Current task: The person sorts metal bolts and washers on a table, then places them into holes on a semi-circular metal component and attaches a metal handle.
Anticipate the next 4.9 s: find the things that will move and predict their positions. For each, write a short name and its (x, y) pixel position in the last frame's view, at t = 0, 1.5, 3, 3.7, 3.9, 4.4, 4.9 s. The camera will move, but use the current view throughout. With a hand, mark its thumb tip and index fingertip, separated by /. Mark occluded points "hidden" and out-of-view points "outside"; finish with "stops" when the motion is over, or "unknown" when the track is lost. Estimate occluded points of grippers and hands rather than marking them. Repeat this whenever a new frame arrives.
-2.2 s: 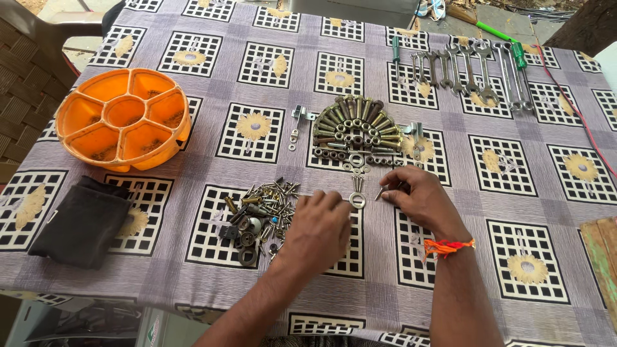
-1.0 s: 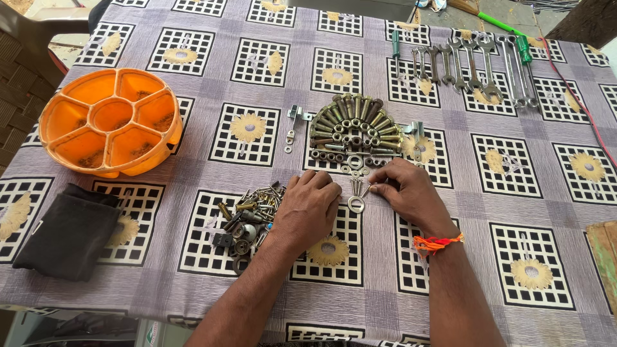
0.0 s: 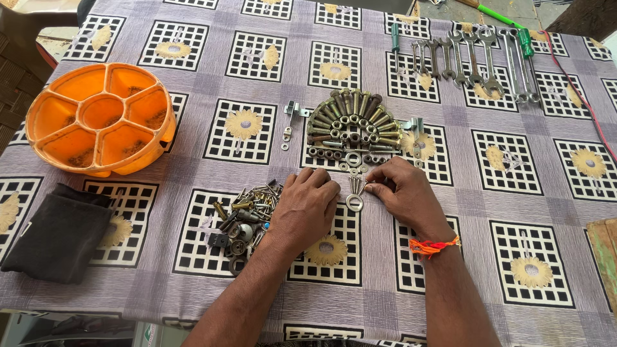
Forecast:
right hand: (366, 188)/(368, 181) (367, 183)/(369, 179) (370, 185)/(371, 180) (388, 196)/(363, 188) (387, 196)/(363, 187) (387, 194)/(366, 185) (389, 190)/(367, 176)

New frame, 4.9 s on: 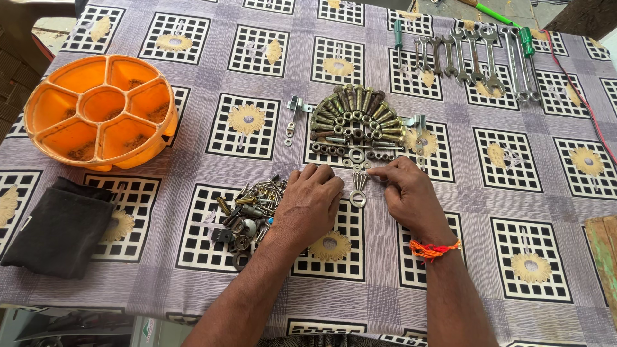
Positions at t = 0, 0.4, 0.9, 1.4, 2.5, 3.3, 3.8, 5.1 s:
left hand: (339, 193)/(337, 191) (338, 194)/(336, 191) (339, 193)/(337, 191) (337, 190)/(337, 188) (273, 221)/(271, 209) (280, 197)/(274, 191) (281, 194)/(277, 187) (277, 192)/(287, 192)

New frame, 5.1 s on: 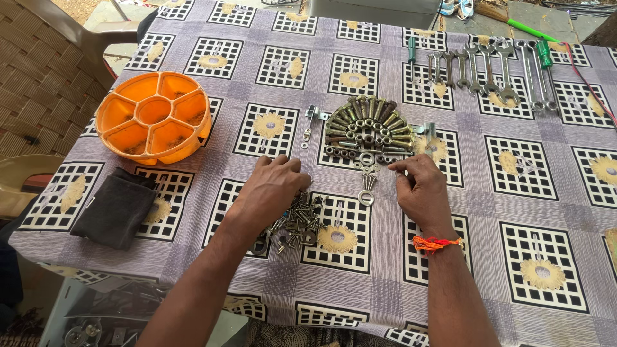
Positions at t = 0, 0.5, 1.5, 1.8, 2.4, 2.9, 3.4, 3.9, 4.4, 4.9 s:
small silver screw: hidden hidden hidden hidden (348, 189) (355, 184) (356, 183) (357, 181) stops
left hand: (294, 188)/(304, 188) (291, 181)/(292, 180) (344, 191)/(339, 181) (352, 197)/(340, 187) (338, 180)/(347, 183) (348, 171)/(355, 175) (351, 174)/(357, 173) (346, 173)/(350, 172) (339, 175)/(352, 172) (340, 177)/(356, 174)
right hand: (400, 175)/(391, 168) (400, 175)/(391, 167) (401, 174)/(393, 166) (402, 175)/(394, 166) (398, 176)/(393, 168) (404, 172)/(397, 165) (402, 173)/(395, 166) (399, 185)/(377, 177) (395, 191)/(363, 182) (394, 192)/(364, 184)

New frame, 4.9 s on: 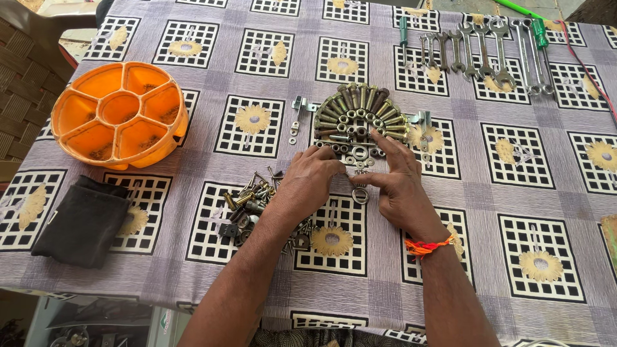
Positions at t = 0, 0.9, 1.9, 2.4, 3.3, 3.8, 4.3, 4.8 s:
left hand: (327, 176)/(344, 171) (327, 178)/(345, 172) (328, 176)/(348, 170) (332, 174)/(342, 172) (328, 177)/(346, 173) (326, 179)/(346, 174) (317, 156)/(323, 152) (259, 199)/(260, 196)
right hand: (385, 190)/(353, 182) (386, 190)/(354, 181) (402, 180)/(374, 163) (403, 179)/(376, 161) (403, 179)/(377, 162) (403, 179)/(377, 162) (394, 168)/(381, 157) (365, 180)/(358, 170)

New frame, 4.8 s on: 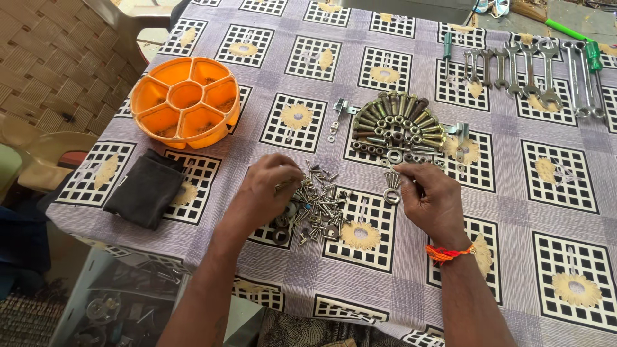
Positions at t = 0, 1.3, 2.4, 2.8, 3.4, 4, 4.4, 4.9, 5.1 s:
thin dark steel screw: (283, 185) (369, 188) (422, 184) stops
left hand: (302, 185)/(303, 182) (360, 192)/(361, 188) (369, 169)/(372, 166) (368, 171)/(369, 169) (371, 178)/(371, 177) stops
right hand: (404, 178)/(399, 167) (400, 185)/(400, 174) (425, 184)/(429, 171) (417, 190)/(426, 174) (427, 177)/(428, 173) (427, 176)/(431, 174) (428, 180)/(432, 174) (414, 191)/(426, 175) (416, 190)/(429, 177)

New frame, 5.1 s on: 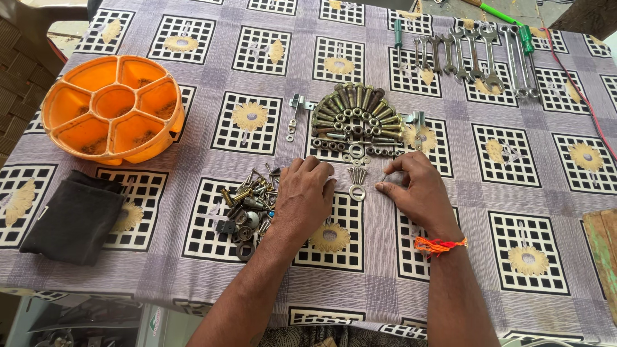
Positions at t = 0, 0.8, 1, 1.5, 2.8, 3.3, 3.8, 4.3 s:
thin dark steel screw: (383, 179) (367, 181) stops
right hand: (376, 188)/(388, 174) (371, 176)/(377, 176) (371, 175)/(377, 175) (375, 178)/(377, 173) (372, 176)/(372, 171) (383, 175)/(368, 168) stops

